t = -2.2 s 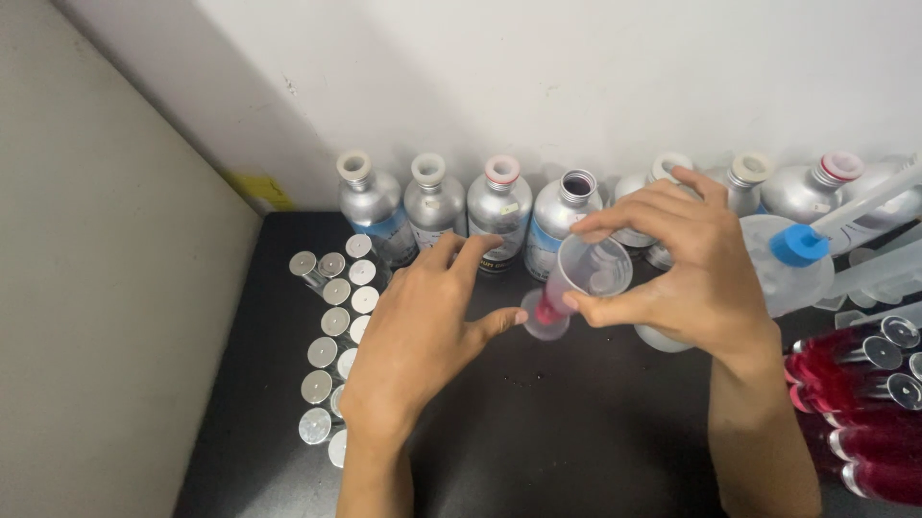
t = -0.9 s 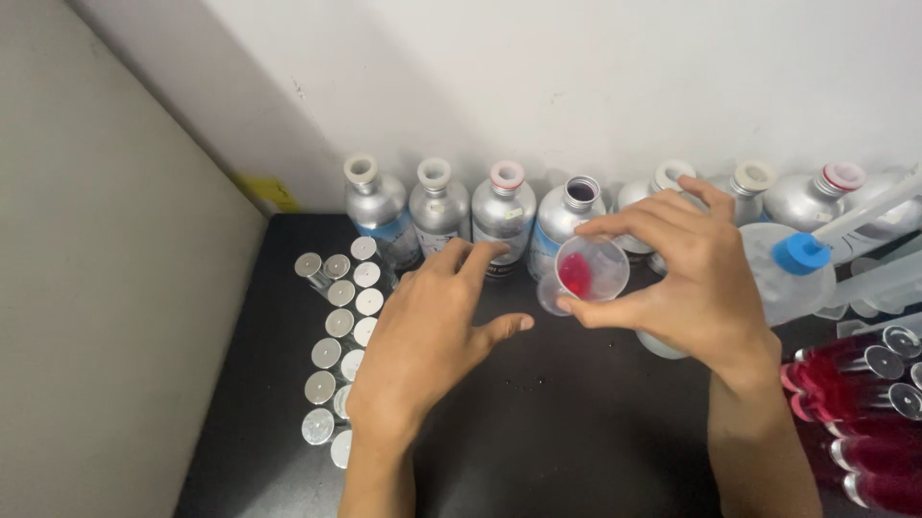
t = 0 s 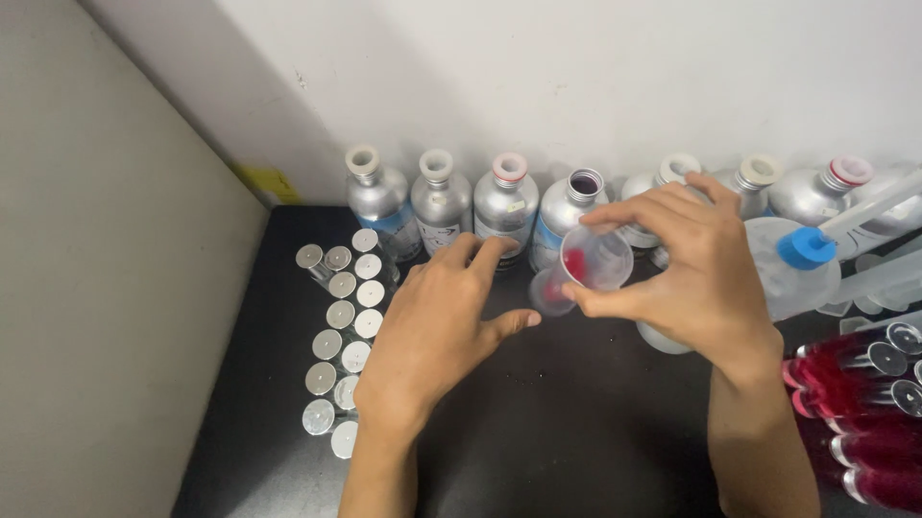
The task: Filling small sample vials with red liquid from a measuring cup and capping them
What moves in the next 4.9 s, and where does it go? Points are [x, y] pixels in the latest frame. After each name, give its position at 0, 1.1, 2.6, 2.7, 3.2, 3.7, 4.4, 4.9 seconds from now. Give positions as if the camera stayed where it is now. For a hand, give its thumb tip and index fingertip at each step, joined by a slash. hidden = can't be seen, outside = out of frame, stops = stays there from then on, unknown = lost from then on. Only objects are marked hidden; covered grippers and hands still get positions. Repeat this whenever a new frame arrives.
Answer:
clear plastic measuring cup: [583, 269] [599, 264] [584, 274] [575, 295] [594, 281] [605, 279] [599, 278] [600, 273]
left hand: [537, 323]/[510, 251] [541, 328]/[514, 258] [540, 326]/[514, 254] [538, 323]/[514, 258] [537, 329]/[514, 255] [585, 352]/[572, 302] [569, 326]/[551, 303] [569, 324]/[547, 303]
right hand: [566, 293]/[590, 230] [572, 292]/[604, 225] [554, 303]/[581, 236] [561, 315]/[577, 248] [568, 309]/[585, 235] [587, 289]/[618, 221] [571, 303]/[601, 222] [575, 309]/[602, 213]

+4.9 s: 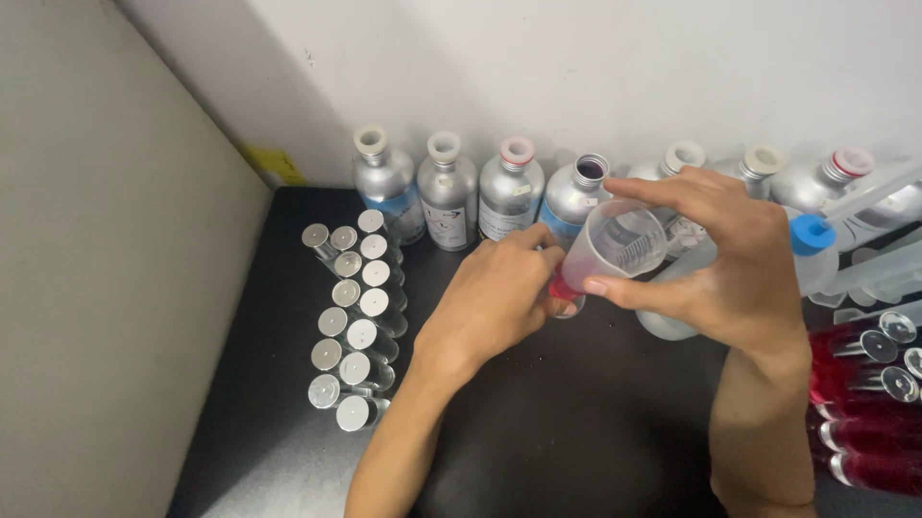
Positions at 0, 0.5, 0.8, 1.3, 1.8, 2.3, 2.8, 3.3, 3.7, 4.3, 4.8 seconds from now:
clear plastic measuring cup: [605, 253] [607, 252] [604, 249] [606, 242] [607, 252] [595, 234] [605, 234] [608, 234] [602, 232] [603, 242] [611, 229]
left hand: [572, 305]/[550, 283] [580, 328]/[569, 252] [540, 297]/[533, 236] [541, 287]/[529, 237] [468, 269]/[511, 223] [497, 247]/[512, 221] [533, 245]/[535, 219] [530, 246]/[532, 217] [524, 245]/[530, 216] [518, 245]/[521, 215] [517, 247]/[523, 222]
right hand: [580, 286]/[611, 191] [583, 273]/[619, 198] [583, 266]/[621, 195] [581, 262]/[619, 191] [583, 263]/[624, 201] [568, 249]/[604, 192] [575, 254]/[611, 192] [575, 258]/[615, 193] [580, 249]/[616, 184] [580, 261]/[620, 196] [584, 244]/[629, 179]

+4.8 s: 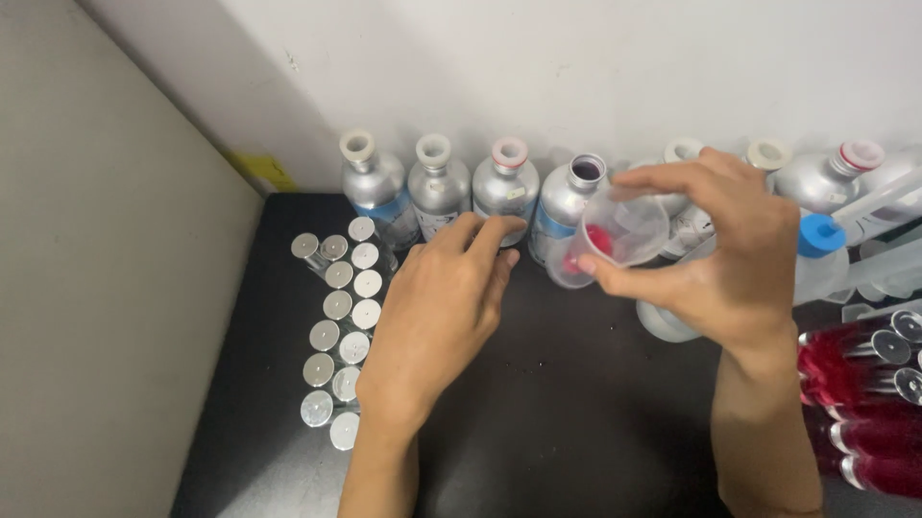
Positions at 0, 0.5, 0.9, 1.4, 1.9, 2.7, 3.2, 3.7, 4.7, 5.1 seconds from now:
clear plastic measuring cup: [608, 237] [601, 258] [596, 252] [604, 258] [598, 242] [614, 235] [603, 252] [609, 237] [612, 238] [621, 249]
left hand: [510, 258]/[516, 231] [515, 263]/[518, 233] [516, 264]/[519, 235] [514, 263]/[516, 234] [513, 265]/[516, 236] [521, 259]/[524, 233] [527, 249]/[530, 220] [547, 255]/[543, 228] [548, 238]/[548, 214] [549, 244]/[541, 226]
right hand: [580, 253]/[625, 185] [568, 272]/[607, 200] [566, 273]/[604, 203] [569, 269]/[613, 198] [573, 255]/[620, 191] [577, 252]/[627, 188] [585, 271]/[614, 207] [583, 260]/[620, 194] [589, 261]/[623, 194] [596, 267]/[630, 204]

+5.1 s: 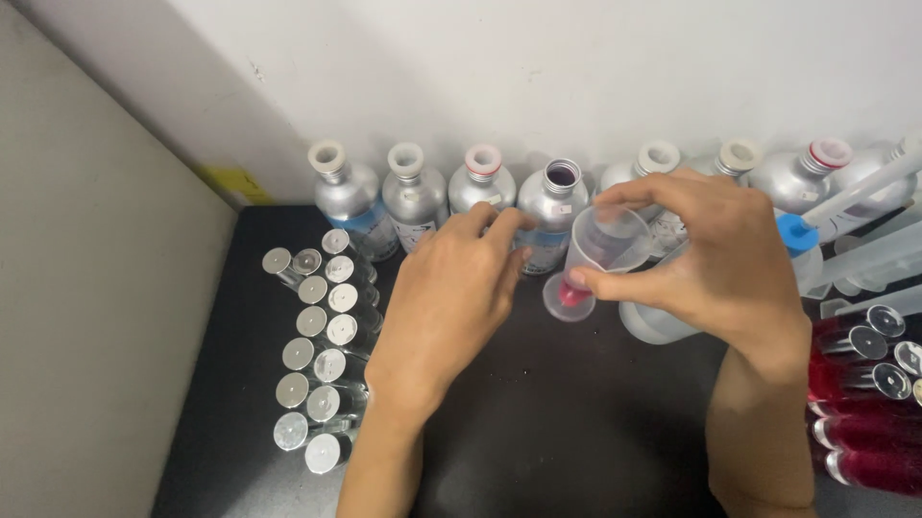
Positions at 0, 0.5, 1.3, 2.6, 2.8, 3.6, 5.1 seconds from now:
clear plastic measuring cup: [596, 256] [590, 262] [595, 244] [584, 269] [563, 273] [562, 253] [575, 255]
left hand: [523, 253]/[515, 235] [530, 260]/[524, 240] [524, 261]/[522, 237] [494, 245]/[483, 222] [492, 248]/[480, 221] [490, 247]/[484, 221] [475, 259]/[465, 245]
right hand: [572, 275]/[603, 210] [575, 281]/[602, 210] [575, 260]/[606, 201] [557, 288]/[586, 223] [546, 297]/[567, 222] [535, 286]/[562, 214] [547, 275]/[577, 206]

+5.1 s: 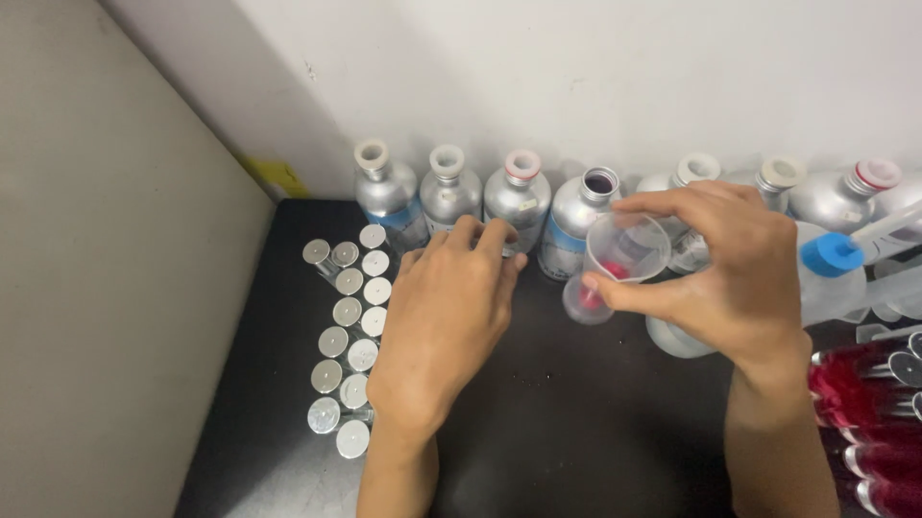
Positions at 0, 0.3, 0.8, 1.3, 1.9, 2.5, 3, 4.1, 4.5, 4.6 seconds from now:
clear plastic measuring cup: [615, 260] [603, 273] [586, 282] [590, 265] [594, 281] [602, 262] [600, 257] [583, 264] [583, 268] [580, 281]
left hand: [515, 259]/[505, 246] [506, 250]/[498, 251] [512, 246]/[495, 254] [522, 248]/[496, 261] [535, 251]/[505, 262] [543, 252]/[515, 261] [544, 252]/[515, 260] [541, 253]/[513, 259] [538, 315]/[532, 247] [542, 315]/[532, 238]
right hand: [585, 279]/[621, 213] [574, 288]/[606, 224] [568, 302]/[599, 237] [569, 277]/[607, 217] [582, 304]/[601, 240] [573, 284]/[609, 226] [569, 275]/[613, 221] [562, 286]/[592, 227] [558, 297]/[587, 233] [561, 303]/[588, 242]

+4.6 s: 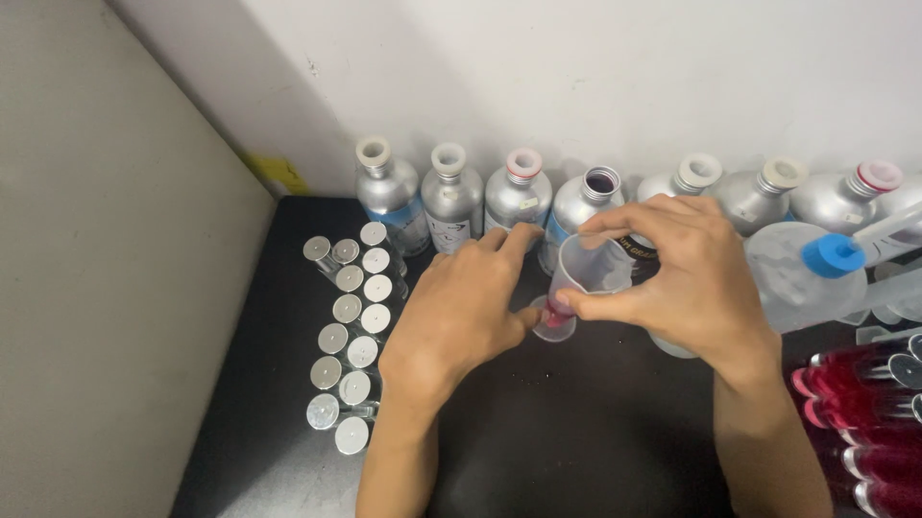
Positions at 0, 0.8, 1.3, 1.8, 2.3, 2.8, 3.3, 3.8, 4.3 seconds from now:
clear plastic measuring cup: [581, 279] [579, 282] [586, 275] [584, 274] [595, 276] [602, 268] [597, 261] [590, 261] [599, 267]
left hand: [543, 313]/[533, 236] [552, 330]/[540, 249] [562, 318]/[538, 281] [569, 315]/[546, 272] [554, 312]/[534, 244] [551, 322]/[528, 252] [555, 248]/[547, 239] [534, 255]/[531, 251] [541, 261]/[538, 250]
right hand: [561, 301]/[589, 241] [562, 307]/[590, 243] [572, 323]/[583, 228] [573, 311]/[587, 226] [581, 304]/[597, 225] [586, 303]/[602, 224] [582, 296]/[596, 219] [575, 293]/[593, 220] [584, 301]/[596, 226]

